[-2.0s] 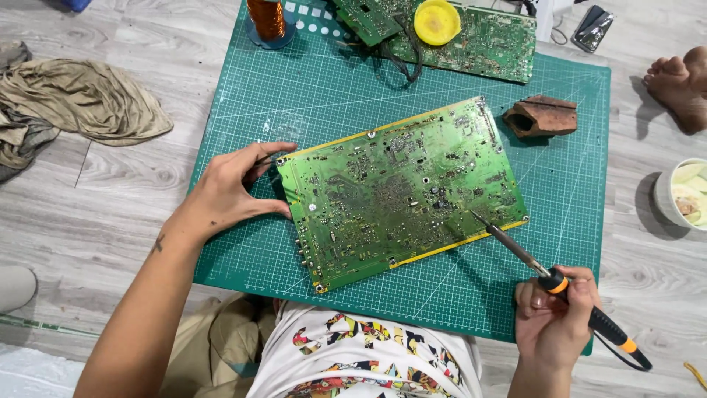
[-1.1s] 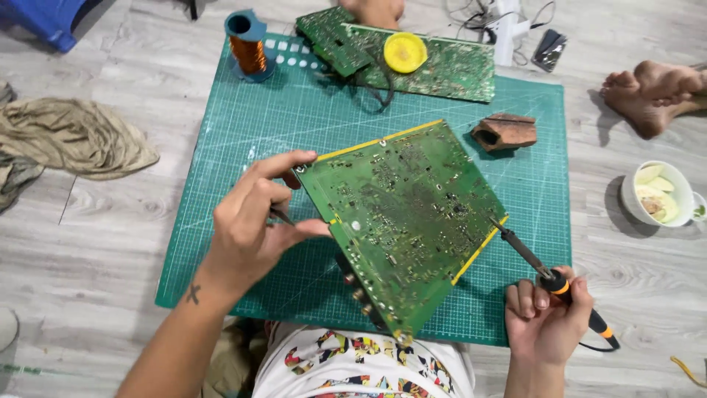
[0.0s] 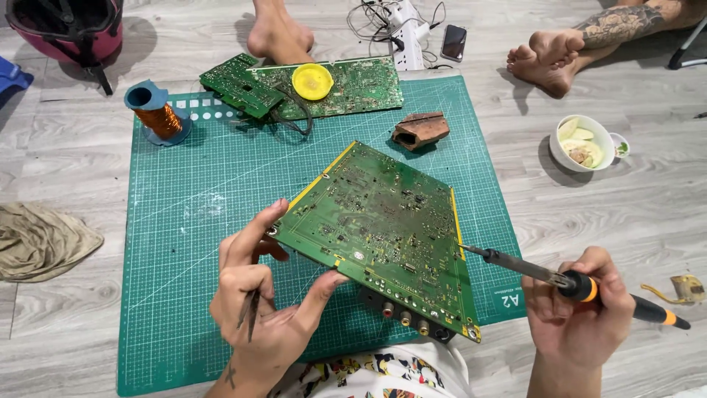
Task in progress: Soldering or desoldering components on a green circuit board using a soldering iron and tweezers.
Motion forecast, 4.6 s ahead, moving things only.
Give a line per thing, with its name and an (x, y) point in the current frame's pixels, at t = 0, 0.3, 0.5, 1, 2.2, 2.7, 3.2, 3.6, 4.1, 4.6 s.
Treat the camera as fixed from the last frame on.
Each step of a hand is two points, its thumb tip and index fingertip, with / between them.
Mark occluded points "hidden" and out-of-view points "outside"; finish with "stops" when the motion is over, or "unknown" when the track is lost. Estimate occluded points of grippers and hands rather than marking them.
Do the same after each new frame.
large green circuit board with yellow edges: (381, 227) (385, 226) (389, 225) (403, 230) (399, 230) (400, 228) (399, 229) (399, 231) (399, 231) (393, 233)
black and orange soldering iron: (577, 286) (584, 289) (588, 291) (620, 321) (587, 305) (561, 323) (585, 326) (581, 330) (607, 335) (595, 325)
dark metal tweezers: (250, 310) (255, 308) (258, 307) (270, 341) (268, 339) (267, 336) (266, 338) (266, 343) stops
left hand: (342, 276)/(274, 280) (351, 269)/(278, 279) (354, 266)/(281, 274) (360, 295)/(298, 301) (357, 292)/(291, 295) (362, 294)/(293, 294) (361, 290)/(291, 292) (361, 294)/(290, 296) (366, 298)/(292, 298) (359, 303)/(286, 304)
right hand: (611, 278)/(584, 273) (620, 279)/(590, 277) (625, 280)/(593, 277) (657, 312)/(628, 308) (617, 297)/(593, 296) (593, 339)/(573, 316) (621, 335)/(593, 318) (610, 334)/(590, 320) (635, 340)/(616, 326) (629, 328)/(606, 317)

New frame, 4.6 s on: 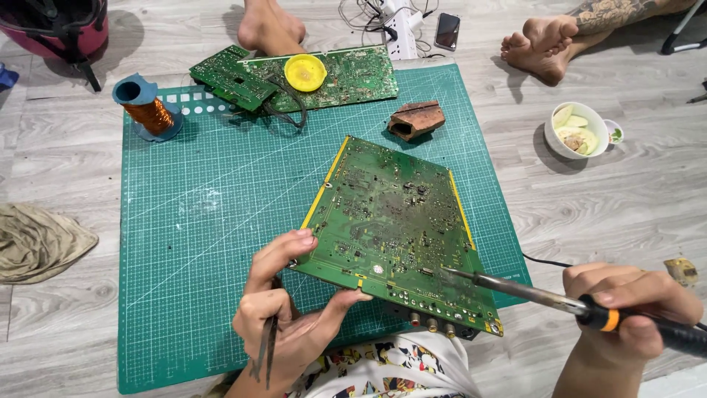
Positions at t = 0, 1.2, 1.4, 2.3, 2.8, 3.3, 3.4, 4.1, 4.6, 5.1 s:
large green circuit board with yellow edges: (393, 226) (342, 214) (339, 211) (333, 204) (333, 205) (329, 210) (327, 214) (308, 230) stops
black and orange soldering iron: (599, 315) (537, 204) (525, 160) (478, 152) (474, 155) (470, 164) (469, 169) (455, 208) (460, 209) (461, 207)
dark metal tweezers: (267, 345) (202, 214) (209, 193) (198, 178) (197, 181) (195, 180) (188, 177) (171, 168) (174, 165) (201, 173)
left hand: (360, 297)/(285, 300) (225, 233)/(205, 229) (226, 217)/(207, 216) (217, 216)/(197, 205) (218, 219)/(196, 206) (216, 215)/(196, 204) (212, 214)/(191, 202) (200, 192)/(180, 196) (202, 181)/(182, 192) (193, 164)/(189, 169)
right hand: (634, 317)/(609, 306) (565, 192)/(544, 195) (543, 140)/(526, 148) (487, 132)/(480, 144) (484, 135)/(473, 147) (476, 142)/(466, 155) (475, 147)/(466, 161) (453, 188)/(450, 204) (459, 190)/(453, 203) (459, 189)/(454, 203)

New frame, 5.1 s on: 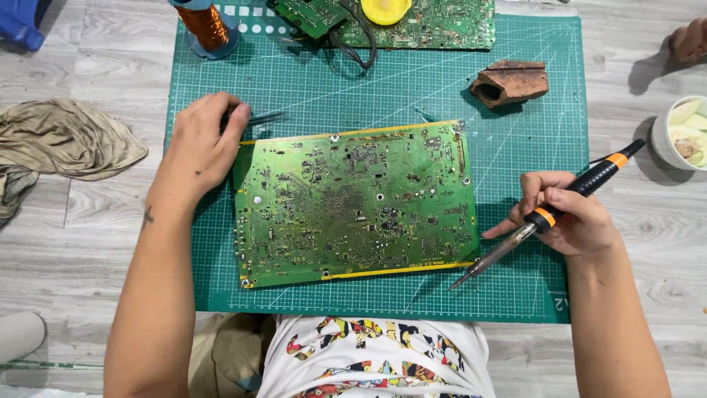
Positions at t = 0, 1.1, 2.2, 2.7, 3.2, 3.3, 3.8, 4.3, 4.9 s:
large green circuit board with yellow edges: (356, 203) (356, 203) (318, 232) (315, 244) (310, 247) (309, 248) (308, 246) (308, 246) (306, 203)
black and orange soldering iron: (545, 217) (589, 195) (610, 188) (610, 184) (608, 184) (611, 184) (612, 182) (615, 183) (588, 189)
left hand: (243, 108)/(238, 113) (396, 323)/(418, 299) (334, 300)/(348, 312) (269, 301)/(284, 297) (232, 290)/(255, 275) (231, 287)/(252, 273) (230, 287)/(255, 264) (230, 291)/(254, 272) (254, 252)/(257, 284)
right hand: (550, 194)/(536, 209) (618, 167)/(591, 186) (640, 160)/(614, 179) (640, 157)/(614, 175) (639, 157)/(612, 176) (640, 157)/(613, 175) (645, 154)/(616, 175) (646, 156)/(617, 173) (614, 162)/(590, 182)

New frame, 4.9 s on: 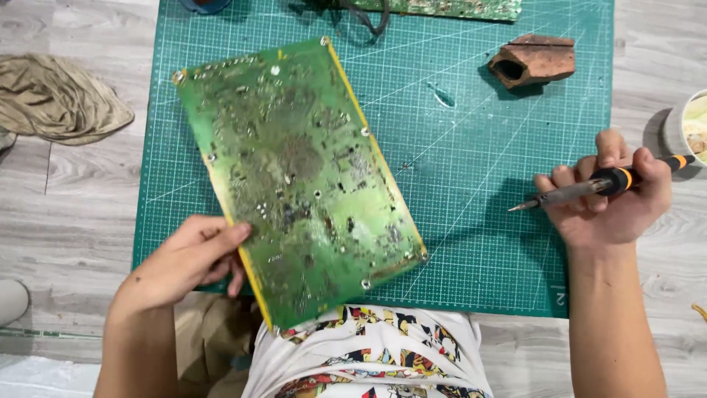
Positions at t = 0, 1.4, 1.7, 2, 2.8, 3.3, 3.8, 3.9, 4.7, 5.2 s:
large green circuit board with yellow edges: (300, 182) (311, 164) (304, 179) (277, 204) (263, 135) (253, 185) (233, 311) (232, 315) (309, 248) (334, 148)
black and orange soldering iron: (612, 181) (578, 187) (599, 193) (625, 202) (604, 222) (606, 220) (608, 214) (607, 212) (628, 195) (565, 271)
left hand: (243, 235)/(246, 268) (317, 294)/(324, 281) (296, 316)/(303, 306) (229, 339)/(196, 351) unknown
right hand: (644, 153)/(616, 174) (607, 163)/(578, 179) (633, 160)/(603, 181) (662, 170)/(629, 187) (638, 190)/(606, 207) (638, 188)/(608, 205) (640, 184)/(612, 200) (641, 180)/(611, 199) (664, 166)/(630, 184) (593, 257)/(574, 260)

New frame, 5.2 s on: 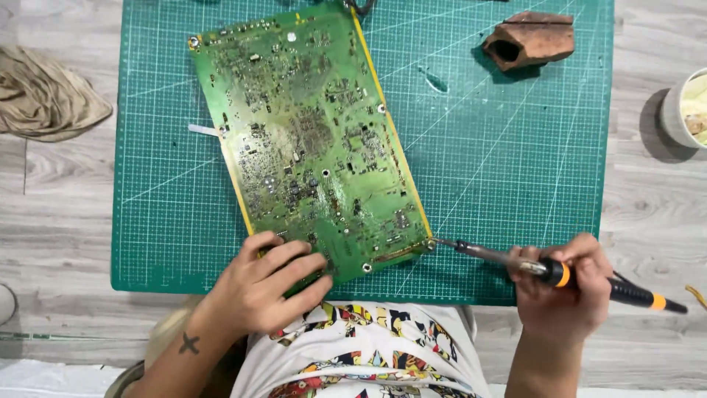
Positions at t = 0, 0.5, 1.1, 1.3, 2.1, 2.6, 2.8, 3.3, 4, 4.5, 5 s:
black and orange soldering iron: (556, 273) (515, 289) (505, 289) (507, 291) (506, 287) (510, 298) (506, 287) (508, 293) (515, 309) (507, 307) (490, 320)
left hand: (323, 281)/(327, 279) (321, 276)/(325, 269) (319, 273)/(324, 264) stops
right hand: (585, 258)/(565, 263) (540, 283)/(525, 284) (528, 281)/(515, 283) (530, 282)/(515, 284) (523, 280)/(515, 282) (538, 286)/(524, 291) (533, 279)/(517, 282) (530, 285)/(518, 289) (543, 301)/(531, 309) (535, 299)/(521, 303) (517, 318)/(507, 318)

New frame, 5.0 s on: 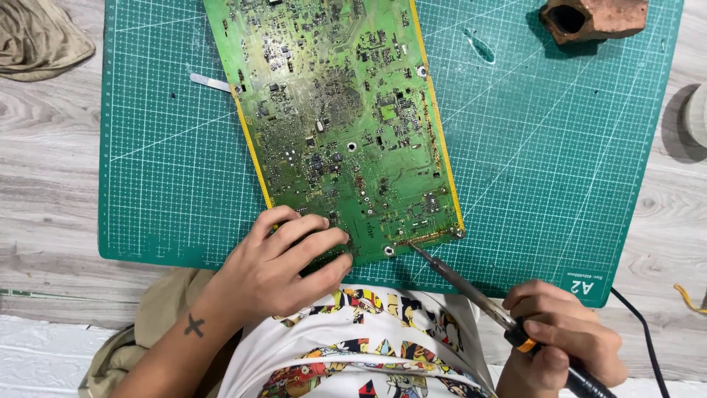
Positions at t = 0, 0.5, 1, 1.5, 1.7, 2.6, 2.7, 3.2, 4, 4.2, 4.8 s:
large green circuit board with yellow edges: (334, 116) (334, 116) (334, 116) (334, 116) (334, 116) (334, 116) (334, 116) (324, 155) (327, 181) (359, 155) (434, 178)
black and orange soldering iron: (524, 337) (516, 338) (530, 331) (537, 332) (528, 327) (553, 309) (606, 316) (628, 292) (619, 299) (634, 301) (682, 295)
left hand: (342, 267)/(343, 257) (340, 270)/(343, 258) (340, 271)/(342, 261) (341, 271)/(344, 260) (341, 270)/(344, 260) (340, 276)/(340, 260) (315, 275)/(315, 252) (255, 249)/(227, 173) (227, 269)/(232, 180) (239, 200)/(286, 124) (329, 106)/(394, 85)
right hand: (561, 343)/(541, 336) (533, 344)/(524, 342) (551, 339)/(542, 333) (563, 344)/(547, 330) (553, 335)/(542, 330) (590, 313)/(574, 311) (646, 318)/(619, 309) (669, 281)/(645, 280) (649, 286)/(631, 286) (670, 290)/(645, 288) outside/(694, 278)

